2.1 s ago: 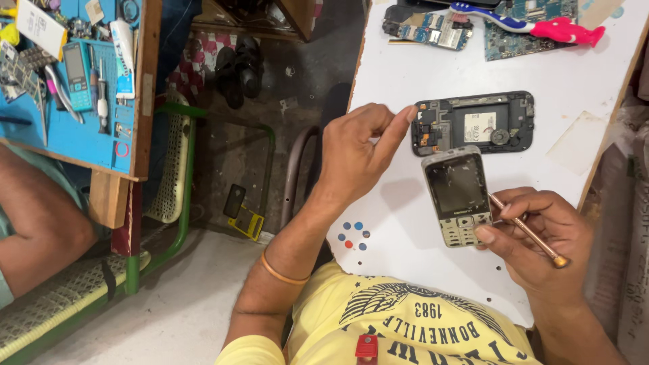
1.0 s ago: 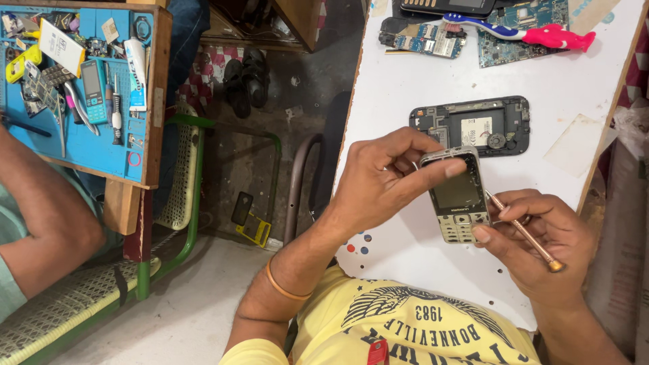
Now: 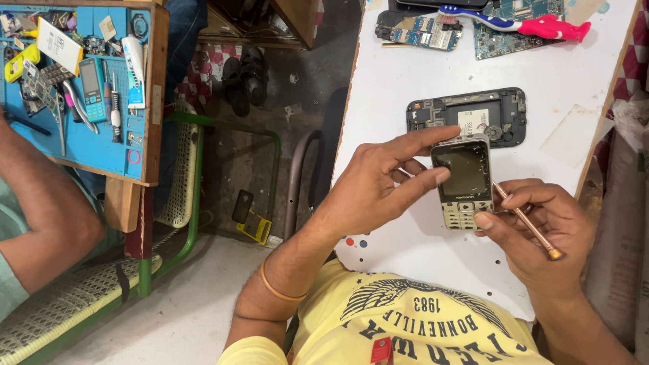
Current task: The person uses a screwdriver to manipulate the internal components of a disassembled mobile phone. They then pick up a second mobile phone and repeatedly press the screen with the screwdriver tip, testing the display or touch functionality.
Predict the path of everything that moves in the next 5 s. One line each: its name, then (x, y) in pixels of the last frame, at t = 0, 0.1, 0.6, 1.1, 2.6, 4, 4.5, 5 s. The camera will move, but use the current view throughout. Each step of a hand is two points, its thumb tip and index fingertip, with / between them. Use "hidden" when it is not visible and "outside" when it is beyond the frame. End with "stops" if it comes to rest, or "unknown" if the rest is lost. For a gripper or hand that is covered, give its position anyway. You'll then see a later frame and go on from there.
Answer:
silver keypad phone: (464, 184) (465, 185) (456, 187) (461, 184) (441, 187) (447, 186) stops
copper-colored screwdriver: (526, 220) (527, 220) (515, 223) (524, 217) (500, 223) stops
left hand: (444, 178)/(456, 130) (450, 184)/(457, 130) (446, 144)/(446, 136) (448, 177)/(447, 137) (449, 135)/(429, 146) (470, 196)/(458, 132) (476, 192)/(463, 123) (468, 206)/(469, 129)
right hand: (488, 218)/(506, 208) (488, 218)/(506, 208) (478, 221)/(493, 212) (485, 218)/(501, 206) (459, 227)/(478, 208) (466, 222)/(487, 205) stops

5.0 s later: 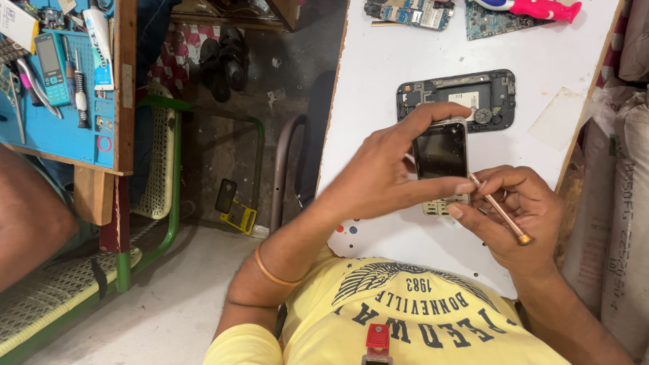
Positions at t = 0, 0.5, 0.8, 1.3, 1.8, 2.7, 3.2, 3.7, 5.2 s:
left hand: (463, 191)/(464, 111) (421, 195)/(466, 105) (466, 188)/(471, 113) (451, 191)/(462, 114) (453, 200)/(469, 105) (437, 188)/(431, 98) (423, 133)/(423, 118) (430, 193)/(427, 124) (431, 176)/(436, 112)

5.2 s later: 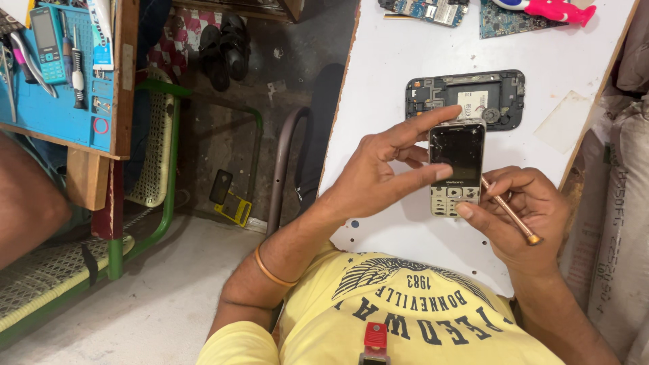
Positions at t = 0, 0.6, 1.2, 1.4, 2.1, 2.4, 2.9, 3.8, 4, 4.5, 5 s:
silver keypad phone: (456, 169) (447, 171) (436, 171) (439, 171) (451, 169) (450, 166) (456, 166) stops
copper-colored screwdriver: (508, 209) (502, 209) (490, 210) (493, 210) (498, 203) (501, 201) (507, 202) (515, 202) stops
left hand: (446, 174)/(454, 110) (429, 129)/(438, 120) (451, 152)/(435, 139) (437, 141)/(439, 135) (431, 138)/(439, 132) (417, 130)/(437, 126) (425, 135)/(434, 139) (448, 185)/(436, 113) (454, 189)/(436, 98) (422, 130)/(444, 112) (439, 139)/(446, 114)
right hand: (469, 206)/(491, 192) (466, 207)/(487, 192) (454, 208)/(477, 195) (457, 207)/(479, 194) (467, 192)/(490, 189) (469, 191)/(497, 188) (473, 191)/(503, 192) (477, 200)/(501, 190) stops

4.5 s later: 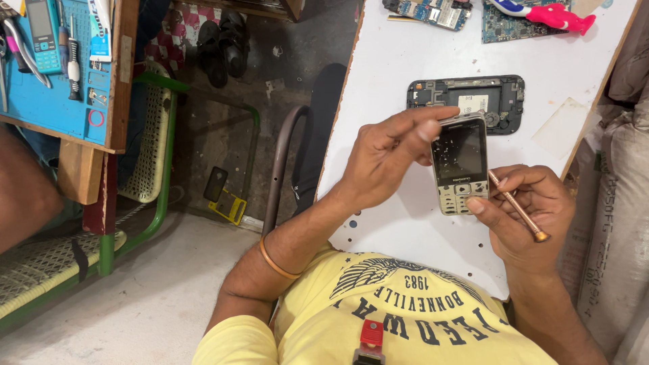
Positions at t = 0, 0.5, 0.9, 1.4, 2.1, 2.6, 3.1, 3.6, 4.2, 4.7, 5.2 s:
silver keypad phone: (460, 164) (462, 164) (462, 164) (467, 162) (470, 162) (467, 167) (433, 176) (435, 189) (463, 187) (468, 189) (463, 183)
copper-colored screwdriver: (516, 205) (518, 205) (516, 205) (521, 204) (522, 206) (519, 210) (481, 209) (482, 209) (513, 210) stops
left hand: (431, 130)/(452, 114) (447, 140)/(453, 115) (461, 165)/(452, 113) (463, 179)/(458, 109) (469, 188)/(463, 108) (449, 130)/(455, 115) (424, 150)/(434, 121) (421, 152)/(441, 133) (440, 190)/(442, 139) (450, 216)/(437, 144) (448, 213)/(436, 154)
right hand: (478, 201)/(501, 191) (480, 200)/(503, 190) (479, 201)/(502, 191) (482, 199)/(507, 191) (482, 201)/(508, 191) (481, 205)/(501, 194) (452, 204)/(468, 190) (448, 207)/(466, 186) (476, 204)/(499, 183) (483, 208)/(501, 190) (475, 204)/(499, 189)

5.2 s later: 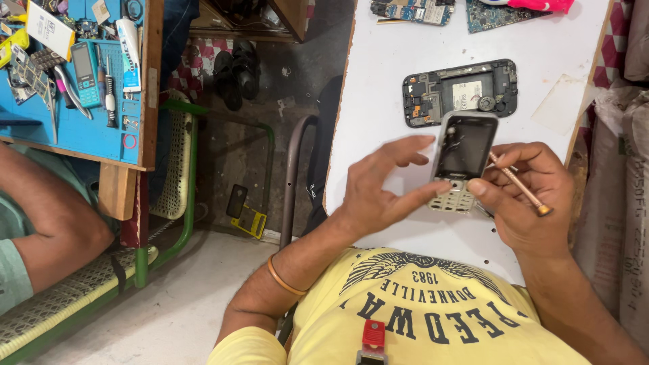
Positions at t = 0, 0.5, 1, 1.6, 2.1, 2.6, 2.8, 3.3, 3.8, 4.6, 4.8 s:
silver keypad phone: (461, 162) (437, 169) stops
copper-colored screwdriver: (517, 182) (491, 187) (486, 188) (492, 189) stops
left hand: (447, 192)/(428, 134) (416, 145)/(422, 125) (424, 153)/(421, 121) (423, 168)/(426, 117) (424, 147)/(430, 122) (435, 161)/(433, 117) (424, 149)/(433, 119) (426, 165)/(431, 122) (417, 159)/(428, 118) (417, 135)/(428, 125) (430, 150)/(429, 127)
right hand: (476, 182)/(498, 165) (457, 190)/(475, 172) (454, 193)/(471, 175) (458, 191)/(475, 173) stops

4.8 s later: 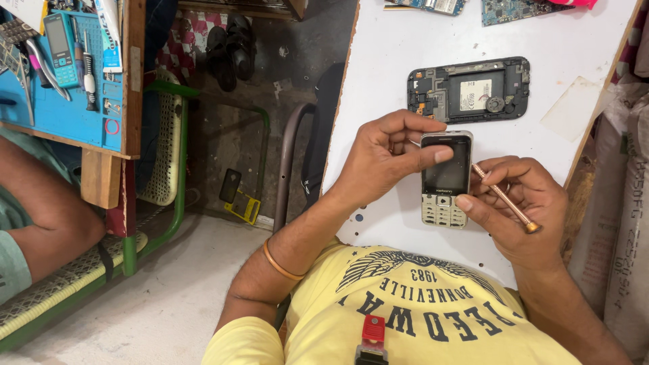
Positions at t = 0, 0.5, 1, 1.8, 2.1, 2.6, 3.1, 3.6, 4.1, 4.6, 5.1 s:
left hand: (442, 155)/(441, 130) (431, 195)/(442, 123) (434, 164)/(444, 123) (434, 160)/(445, 123) (426, 182)/(439, 128) (428, 160)/(439, 123) (425, 194)/(439, 121) (426, 177)/(439, 121) (439, 171)/(441, 114) (426, 156)/(439, 123) (434, 170)/(435, 121)

